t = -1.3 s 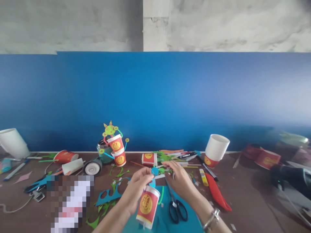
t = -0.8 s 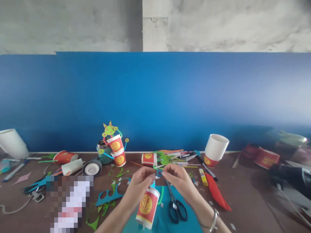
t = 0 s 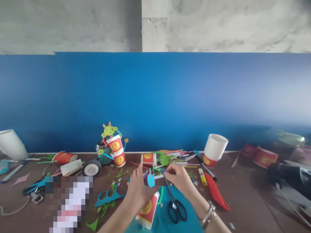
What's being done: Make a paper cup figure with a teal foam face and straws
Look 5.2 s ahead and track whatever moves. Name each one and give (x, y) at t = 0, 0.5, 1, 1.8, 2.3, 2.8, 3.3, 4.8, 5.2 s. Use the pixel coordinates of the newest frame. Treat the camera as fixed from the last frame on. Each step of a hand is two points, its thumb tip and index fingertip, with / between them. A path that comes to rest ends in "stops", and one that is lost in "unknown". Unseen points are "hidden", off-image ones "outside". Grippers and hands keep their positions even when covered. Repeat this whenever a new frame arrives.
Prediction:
red paper cup figure with teal face: (148, 207) (151, 196) (155, 195) (156, 196) (156, 194) (156, 191) (156, 190) (149, 186) (147, 186)
small teal foam circle: (163, 171) (166, 168) (169, 167) (168, 166) (168, 165) (167, 165) (168, 162) (156, 161) (153, 158)
thin white tape roll: (179, 181) (179, 181) (179, 181) (179, 181) (179, 181) (179, 181) (179, 181) (177, 177) (173, 171)
left hand: (155, 185)/(143, 162) (158, 183)/(141, 158) (160, 183)/(143, 158) (160, 183)/(146, 159) (160, 182)/(145, 159) (159, 181)/(144, 158) (159, 182)/(145, 159) (149, 172)/(135, 160) (148, 174)/(143, 159)
right hand: (164, 173)/(168, 176) (168, 168)/(168, 169) (169, 164)/(169, 167) (168, 164)/(168, 166) (168, 162)/(170, 160) (165, 164)/(166, 171) (166, 163)/(167, 170) (182, 183)/(175, 182) (172, 178)/(170, 178)

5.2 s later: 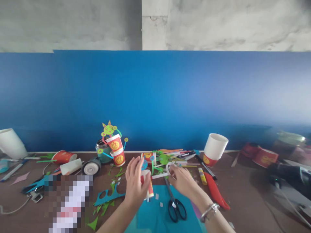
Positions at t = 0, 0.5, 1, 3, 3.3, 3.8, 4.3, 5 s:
thin white tape roll: (173, 170) (164, 166) (164, 168) (176, 177) stops
left hand: (148, 173)/(143, 158) (153, 180)/(160, 168) (152, 176)/(150, 163) (147, 169)/(147, 171) (147, 168)/(147, 170) (151, 170)/(151, 165) (153, 171)/(150, 163) (158, 179)/(159, 175)
right hand: (172, 177)/(170, 177) (161, 175)/(160, 178) (160, 175)/(158, 178) (154, 199)/(154, 196) (153, 201)/(152, 195) (159, 174)/(158, 177) (160, 176)/(156, 176) (162, 172)/(161, 176)

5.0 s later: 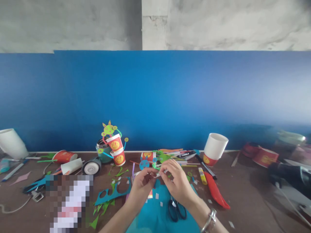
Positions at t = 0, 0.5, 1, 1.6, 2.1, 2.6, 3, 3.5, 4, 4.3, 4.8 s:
left hand: (158, 178)/(158, 174) (150, 174)/(146, 160) (150, 176)/(149, 162) (155, 175)/(154, 169) (160, 173)/(155, 185) (156, 172)/(156, 181) (152, 172)/(152, 179) (153, 175)/(154, 182) (153, 173)/(152, 182) (153, 174)/(149, 180) (156, 172)/(152, 181)
right hand: (162, 171)/(161, 175) (159, 174)/(159, 179) (159, 176)/(158, 178) (156, 174)/(160, 182) (156, 170)/(160, 183) (158, 167)/(161, 181) (158, 174)/(154, 175) (158, 174)/(155, 181) (170, 168)/(169, 175) (160, 176)/(158, 174) (158, 175)/(161, 179)

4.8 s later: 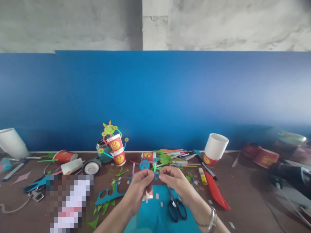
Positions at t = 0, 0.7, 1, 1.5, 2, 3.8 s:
red paper cup figure with teal face: (149, 189) (145, 186) (152, 191) (159, 204) (159, 205) (152, 178)
small teal foam circle: (155, 160) (155, 160) (163, 166) hidden hidden (170, 159)
small teal foam circle: (156, 176) (165, 164) (163, 167) (156, 173) (156, 173) (141, 152)
left hand: (156, 173)/(152, 181) (136, 164)/(134, 160) (146, 166)/(146, 167) (159, 175)/(159, 175) (160, 176)/(158, 176) (158, 177)/(154, 166)
right hand: (159, 175)/(161, 179) (168, 163)/(170, 168) (166, 164)/(166, 166) (160, 171)/(159, 172) (161, 172)/(159, 173) unknown

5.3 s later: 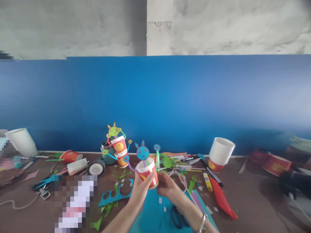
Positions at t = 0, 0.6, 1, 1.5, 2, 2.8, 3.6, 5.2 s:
red paper cup figure with teal face: (148, 174) (157, 173) (153, 179) (151, 180) (153, 178) (153, 182) (156, 181) (150, 175)
small teal foam circle: (157, 148) (170, 150) (158, 154) (160, 158) (163, 154) hidden (171, 163) (158, 150)
small teal foam circle: (126, 159) (138, 157) (133, 169) (134, 169) (139, 162) hidden hidden (138, 156)
left hand: (152, 171)/(146, 161) (148, 167)/(147, 174) (148, 166)/(146, 165) (142, 165)/(140, 163) (147, 169)/(146, 160) (164, 183)/(160, 172) (161, 182)/(155, 162) (153, 173)/(150, 160)
right hand: (154, 191)/(153, 178) (155, 183)/(154, 172) (152, 191)/(151, 179) (149, 190)/(148, 179) (152, 185)/(150, 176) (161, 177)/(156, 171) (171, 164)/(169, 168) unknown

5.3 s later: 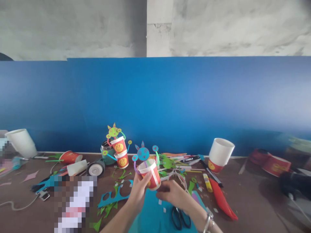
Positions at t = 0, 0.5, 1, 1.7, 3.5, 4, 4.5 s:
red paper cup figure with teal face: (150, 175) (151, 175) (152, 177) (151, 176) (135, 155) stops
small teal foam circle: (155, 148) (159, 149) (160, 151) (164, 157) (143, 141) (144, 143) (146, 144)
small teal foam circle: (135, 157) (136, 157) (137, 157) (142, 158) (127, 144) (128, 143) (129, 142)
left hand: (151, 172)/(148, 160) (151, 171)/(147, 160) (153, 173)/(148, 161) (155, 175)/(148, 161) (122, 167)/(112, 162) (123, 163)/(114, 155) (121, 165)/(113, 156)
right hand: (156, 190)/(156, 191) (153, 189)/(152, 193) (152, 191)/(153, 197) (152, 178)/(153, 170) (131, 156)/(141, 150) unknown

